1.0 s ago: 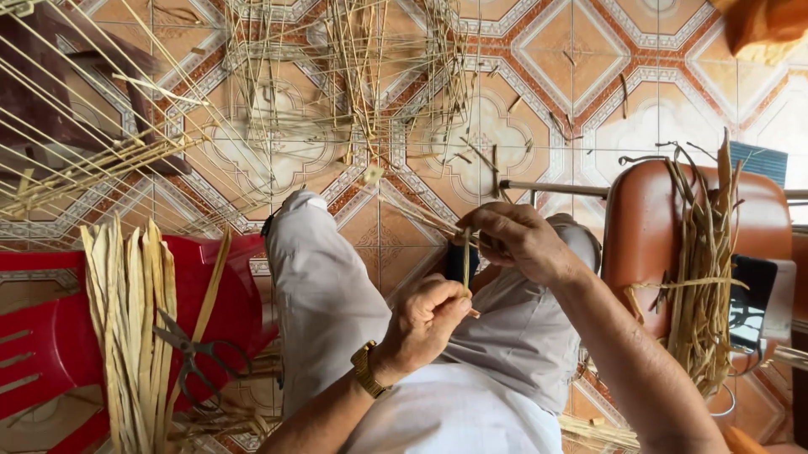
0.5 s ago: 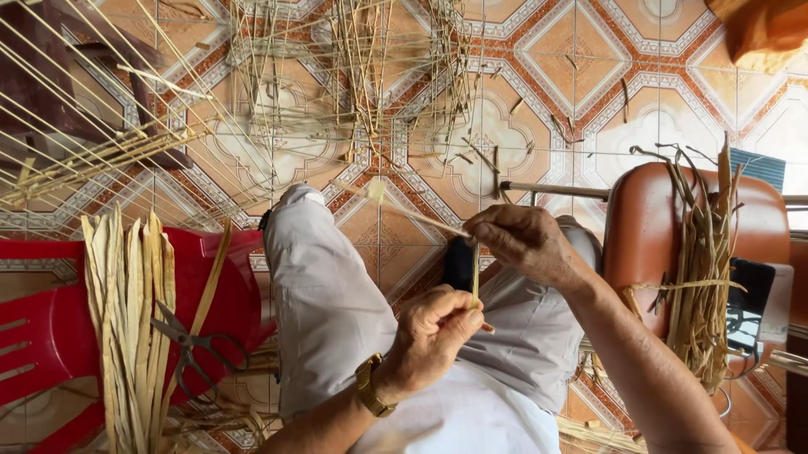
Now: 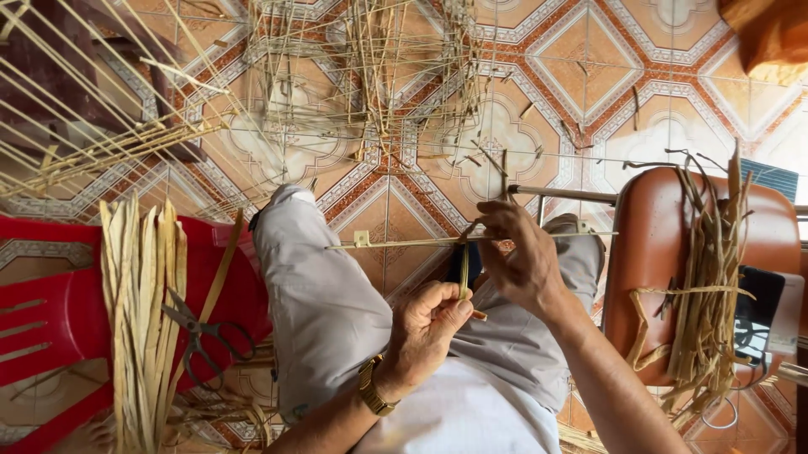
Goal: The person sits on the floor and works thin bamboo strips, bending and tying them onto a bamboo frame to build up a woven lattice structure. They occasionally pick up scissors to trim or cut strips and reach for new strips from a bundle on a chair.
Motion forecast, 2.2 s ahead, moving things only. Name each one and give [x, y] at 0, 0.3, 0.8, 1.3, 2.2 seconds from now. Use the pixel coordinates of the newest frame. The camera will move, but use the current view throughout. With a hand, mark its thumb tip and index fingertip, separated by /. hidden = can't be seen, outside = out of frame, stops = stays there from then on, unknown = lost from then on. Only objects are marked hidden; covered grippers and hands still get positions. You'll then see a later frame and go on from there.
short flexible tying strip: [463, 270] [486, 275] [506, 272] [502, 265] [502, 265]
left hand: [468, 304]/[474, 299] [463, 315]/[457, 295] [481, 238]/[467, 244] [472, 230]/[452, 235] [233, 351]/[219, 351]
right hand: [478, 235]/[487, 216] [460, 281]/[468, 262] [487, 273]/[490, 266] [487, 268]/[488, 260] [483, 267]/[485, 258]

